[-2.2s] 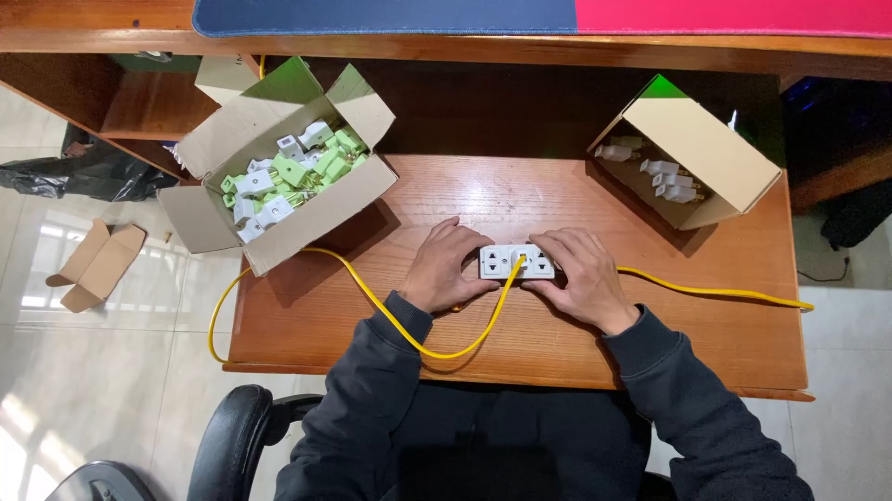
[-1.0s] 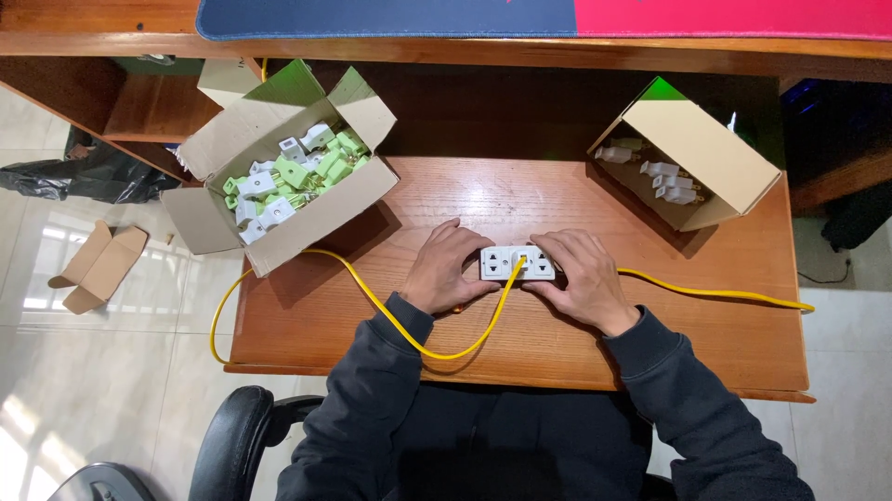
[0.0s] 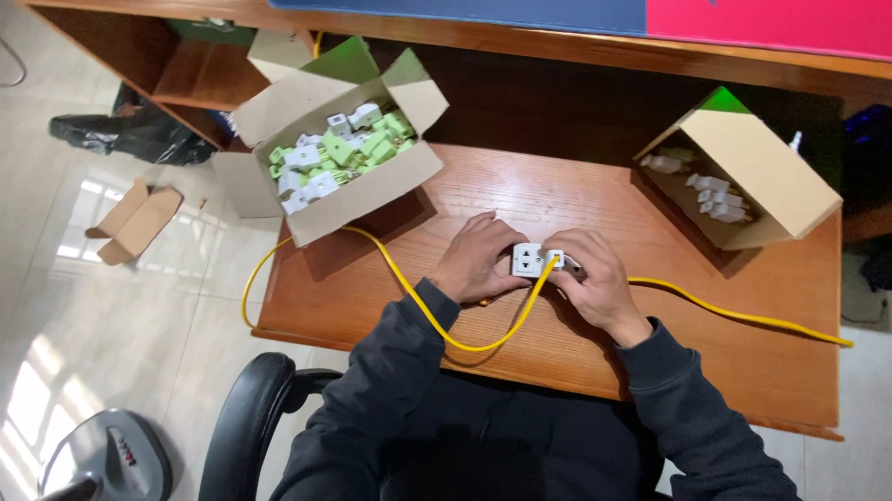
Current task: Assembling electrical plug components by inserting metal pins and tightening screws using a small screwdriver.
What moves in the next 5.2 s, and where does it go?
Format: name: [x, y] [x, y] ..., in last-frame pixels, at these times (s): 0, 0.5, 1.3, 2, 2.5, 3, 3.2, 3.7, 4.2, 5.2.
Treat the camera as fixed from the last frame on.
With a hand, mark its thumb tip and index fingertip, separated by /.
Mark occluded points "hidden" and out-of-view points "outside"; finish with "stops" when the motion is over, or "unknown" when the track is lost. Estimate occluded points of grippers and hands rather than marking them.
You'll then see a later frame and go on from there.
white power strip: [546, 263] [547, 265] [599, 266] [596, 257] [616, 265] [628, 262] stops
yellow cable: [414, 295] [414, 301] [394, 305] stops
yellow and red screwdriver: hidden hidden [493, 278] [493, 278] [493, 278] [515, 278] [531, 300] [559, 264] [549, 255] [545, 261]
white plug cover half: [556, 257] [554, 257] [506, 242] [481, 225] [475, 219] [483, 224] [488, 229] [480, 238] [492, 232] [497, 242]
white plug base half: hidden hidden [506, 247] [483, 228] [475, 222] [483, 227] [488, 232] [482, 241] [492, 234] [497, 245]
brass plug pin: hidden hidden hidden [491, 209] [476, 202] [483, 206] [490, 209] [480, 218] [488, 213] [499, 227]
brass plug pin: hidden hidden hidden [498, 213] [483, 202] [493, 207] [497, 212] [490, 220] [497, 213] [506, 228]
left hand: [528, 286]/[527, 243] [534, 285]/[530, 244] [498, 265]/[500, 218] [484, 245]/[481, 208] [467, 226]/[486, 212] [472, 231]/[493, 221] [478, 236]/[496, 225] [492, 263]/[487, 230] [500, 248]/[495, 238] [504, 258]/[496, 252]
right hand: [541, 274]/[542, 247] [540, 271]/[545, 244] [500, 260]/[506, 212] [579, 277]/[590, 234] [585, 288]/[609, 234] [502, 304]/[501, 293] [530, 300]/[532, 288] [582, 273]/[576, 262] [568, 263]/[557, 255] [543, 263]/[544, 263]

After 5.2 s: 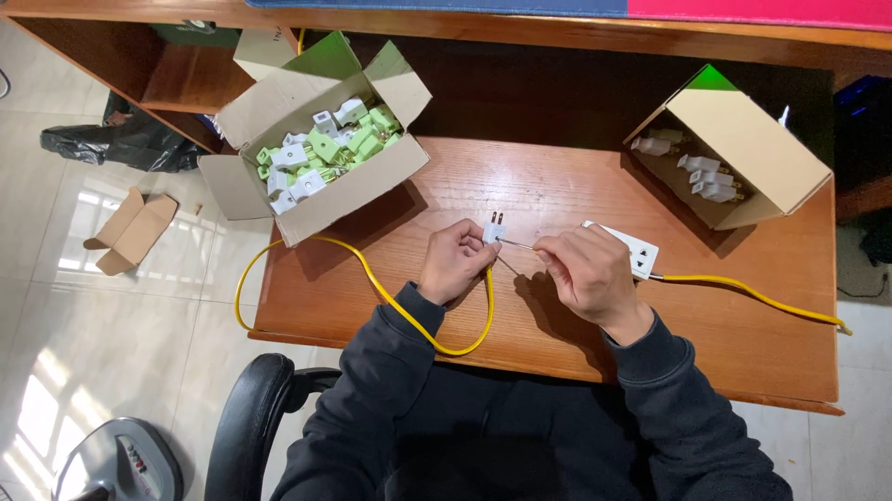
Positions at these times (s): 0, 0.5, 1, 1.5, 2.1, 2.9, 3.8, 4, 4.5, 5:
right hand: [536, 251]/[537, 251] [548, 251]/[558, 245] [547, 253]/[550, 246] [552, 246]/[541, 235] [556, 246]/[546, 218] [539, 262]/[538, 222] [559, 245]/[549, 218] [542, 255]/[544, 217] [554, 252]/[541, 221] [551, 258]/[537, 234]

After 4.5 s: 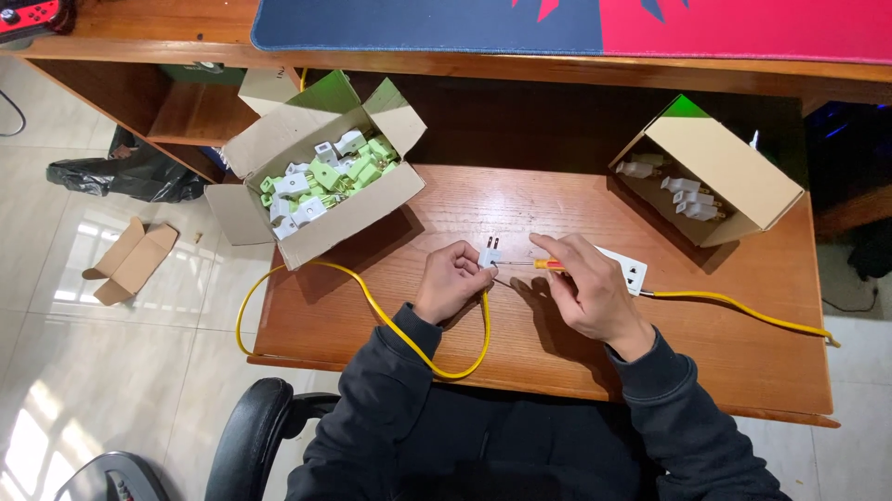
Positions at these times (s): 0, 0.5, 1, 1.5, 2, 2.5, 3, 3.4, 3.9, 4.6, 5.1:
yellow and red screwdriver: [539, 263] [544, 270] [544, 276] [535, 276] [542, 273] [530, 236] stops
white plug cover half: [489, 257] [490, 256] [489, 255] [486, 251] [491, 252] [494, 260] [491, 255] [489, 256] [491, 260] [517, 256] [504, 266]
left hand: [494, 276]/[485, 267] [495, 277]/[485, 267] [496, 273]/[486, 266] [492, 263]/[482, 257] [498, 266]/[489, 259] [500, 275]/[492, 263] [482, 258]/[489, 253] [482, 258]/[497, 251] [487, 265]/[500, 257] [480, 254]/[498, 248] [479, 257]/[496, 249]
right hand: [545, 271]/[531, 241] [542, 276]/[528, 254] [550, 279]/[529, 262] [545, 292]/[539, 281] [511, 298]/[513, 264] [494, 290]/[493, 241] [488, 272]/[493, 239] [485, 272]/[490, 239] [492, 277]/[495, 252] [518, 273]/[521, 244] [510, 279]/[508, 247]

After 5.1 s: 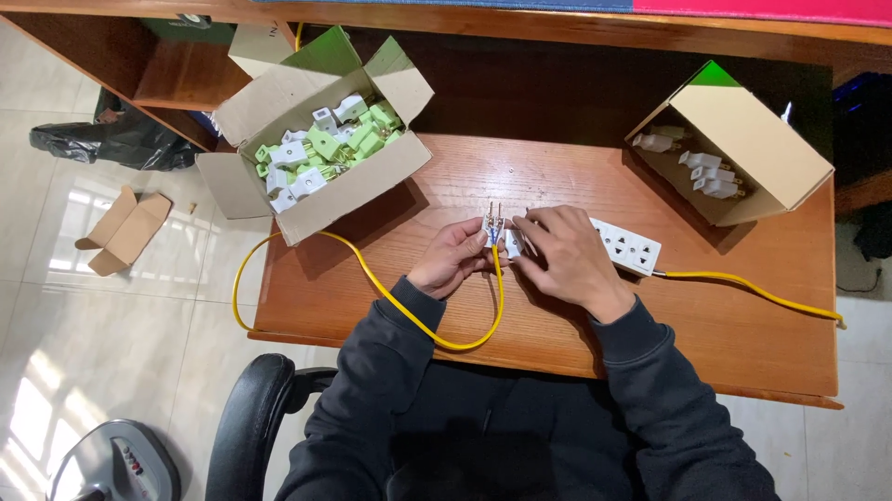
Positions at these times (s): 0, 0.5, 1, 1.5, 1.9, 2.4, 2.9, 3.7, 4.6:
yellow and red screwdriver: [564, 219] [564, 219] [564, 219] [564, 219] [543, 243] [568, 257] [556, 276] [545, 264] [545, 264]
brass plug pin: [491, 212] [496, 223] [506, 234] [497, 228] [492, 220] [492, 225] [491, 231] [497, 233] [498, 240]
brass plug pin: [500, 212] [505, 226] [513, 235] [502, 231] [497, 216] [497, 223] [495, 229] [503, 229] [505, 233]
left hand: [487, 233]/[504, 226] [490, 237]/[507, 231] [480, 229]/[479, 215] [496, 239]/[498, 234] [494, 237]/[490, 227] [499, 241]/[493, 228] [506, 250]/[492, 229] [500, 249]/[491, 233] [496, 251]/[491, 237]
right hand: [518, 257]/[517, 224] [495, 214]/[493, 210] [509, 221]/[510, 219] [499, 220]/[495, 214] [536, 276]/[537, 259] [573, 256]/[557, 244] [552, 265]/[548, 260] [556, 257]/[549, 252] [555, 257]/[546, 255]

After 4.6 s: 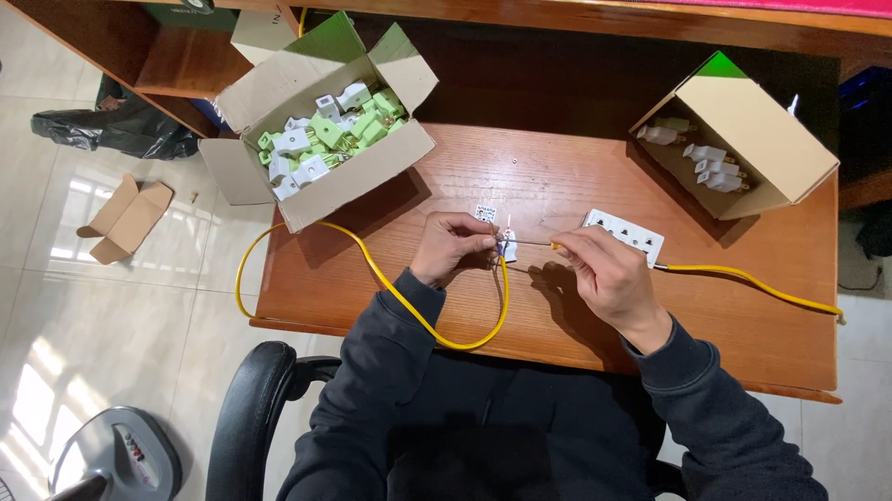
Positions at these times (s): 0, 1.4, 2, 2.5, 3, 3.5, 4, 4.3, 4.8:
yellow and red screwdriver: [555, 246] [559, 244] [554, 245] [555, 239] [556, 241] [555, 240] [556, 240] [558, 237] [535, 218]
right hand: [559, 247]/[551, 245] [580, 234]/[565, 232] [557, 248]/[563, 242] [565, 238]/[555, 232] [564, 248]/[555, 224] [563, 243]/[552, 222] [564, 238]/[554, 226] [561, 239]/[557, 224] [517, 230]/[508, 213]

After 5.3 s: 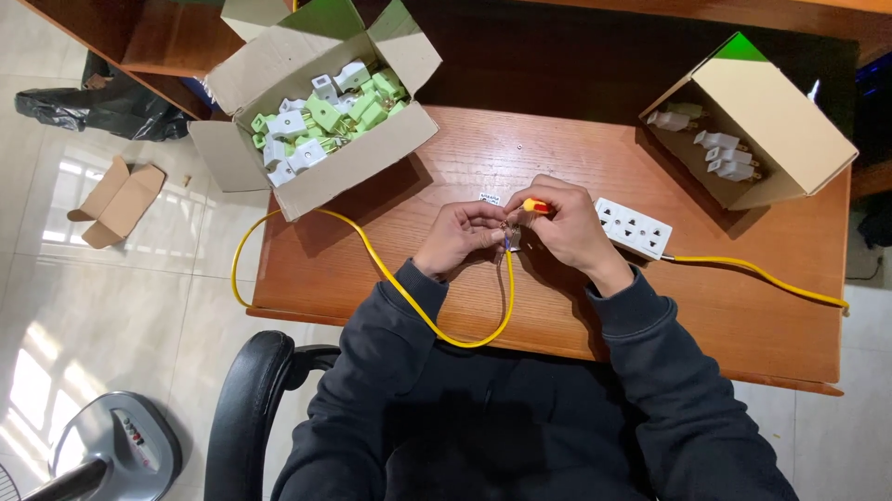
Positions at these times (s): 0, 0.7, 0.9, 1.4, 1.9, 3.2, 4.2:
yellow and red screwdriver: [534, 206] [525, 156] [519, 159] [559, 170] [563, 229] stops
brass plug pin: [511, 218] [510, 179] stops
brass plug pin: [509, 230] [513, 217] [511, 216] [501, 207] [495, 219] stops
left hand: [504, 234]/[508, 214] [508, 239]/[508, 204] [506, 238]/[508, 204] [498, 226]/[502, 209] stops
right hand: [505, 216]/[506, 210] [527, 175]/[531, 168] [515, 181]/[521, 170] [540, 182]/[537, 173] [564, 233]/[558, 221] [560, 226]/[558, 228] [560, 231]/[549, 225]

